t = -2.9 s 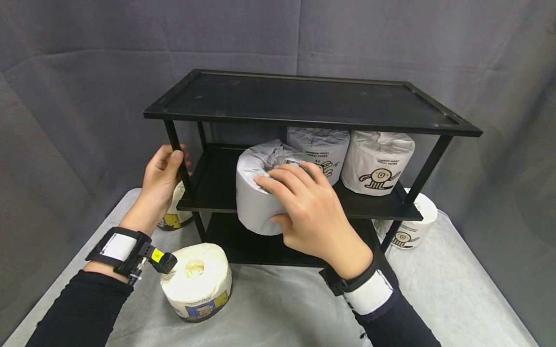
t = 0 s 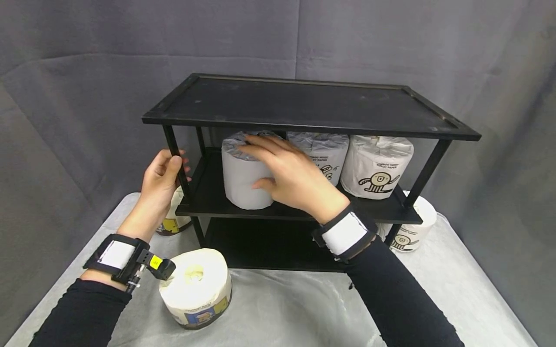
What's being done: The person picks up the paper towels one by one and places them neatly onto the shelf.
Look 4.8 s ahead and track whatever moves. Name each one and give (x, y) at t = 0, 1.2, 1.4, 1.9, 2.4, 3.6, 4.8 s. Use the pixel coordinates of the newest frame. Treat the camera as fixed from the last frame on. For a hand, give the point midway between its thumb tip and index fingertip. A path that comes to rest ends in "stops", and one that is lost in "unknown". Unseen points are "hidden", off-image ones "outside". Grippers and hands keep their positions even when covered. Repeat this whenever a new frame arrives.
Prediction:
grey-wrapped toilet paper roll with cartoon print: (251, 171) (249, 171) (247, 170) (242, 169) (238, 167) stops
right hand: (250, 167) (266, 164) (263, 163) (252, 164) (240, 163) (253, 140) (259, 156)

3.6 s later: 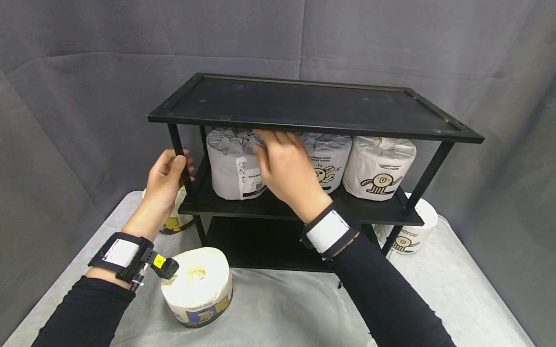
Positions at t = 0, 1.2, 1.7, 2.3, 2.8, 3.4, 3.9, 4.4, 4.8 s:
right hand: (257, 140) (262, 156) (259, 156) (252, 158) (248, 157) (245, 155) (243, 156) stops

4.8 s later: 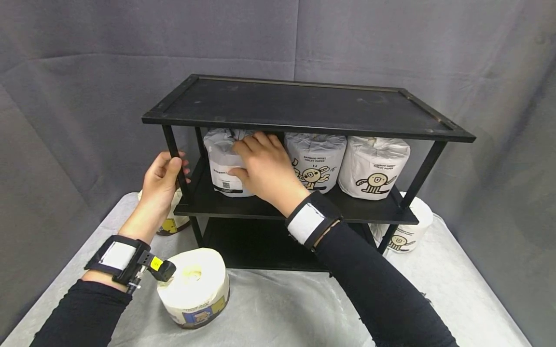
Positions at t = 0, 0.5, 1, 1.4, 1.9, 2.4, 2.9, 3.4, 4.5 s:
right hand: (236, 161) (241, 159) (259, 150) (258, 149) (256, 150) (256, 154) (253, 153) (255, 155) (235, 154)

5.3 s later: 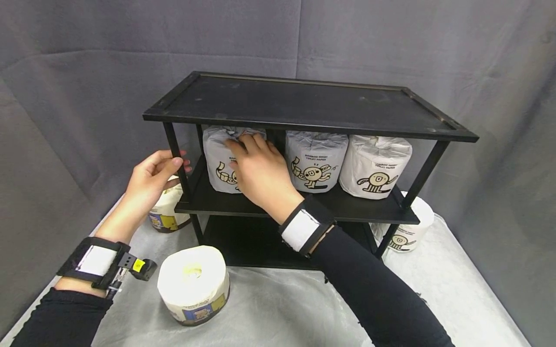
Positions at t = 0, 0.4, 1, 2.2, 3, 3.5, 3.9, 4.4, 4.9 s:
cream toilet paper roll with blue and yellow label: (194, 285) (194, 285) (194, 285) (193, 284) (191, 292) (202, 290) (226, 276) (255, 260) (278, 250)
right hand: (234, 154) (238, 175) (217, 240) (197, 294) (202, 294) (214, 287) (228, 281) (258, 267) (281, 254)

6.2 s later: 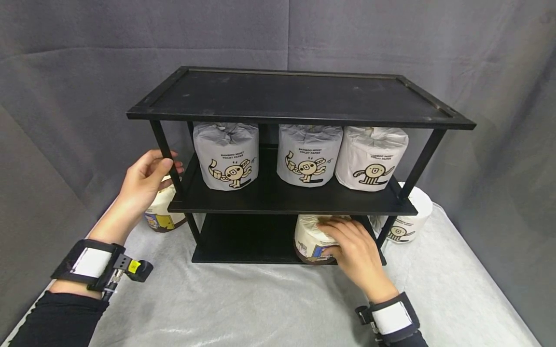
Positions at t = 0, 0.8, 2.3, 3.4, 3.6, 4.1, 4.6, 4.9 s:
cream toilet paper roll with blue and yellow label: (320, 237) (336, 234) (337, 219) (338, 216) (338, 216) (338, 216) (339, 217) (342, 222)
right hand: (321, 234) (335, 230) (339, 219) (340, 217) (340, 218) (344, 221) (350, 215) (353, 219)

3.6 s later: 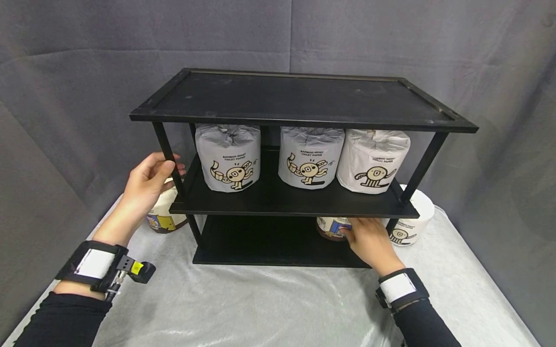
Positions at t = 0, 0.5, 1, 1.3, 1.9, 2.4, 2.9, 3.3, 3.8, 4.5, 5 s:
cream toilet paper roll with blue and yellow label: (339, 218) (339, 218) (340, 219) (343, 225) (348, 229) stops
right hand: (341, 220) (345, 223) (352, 218) (355, 221) (355, 229) (374, 242) (396, 248) (410, 239) (413, 226) (393, 217) (394, 219)

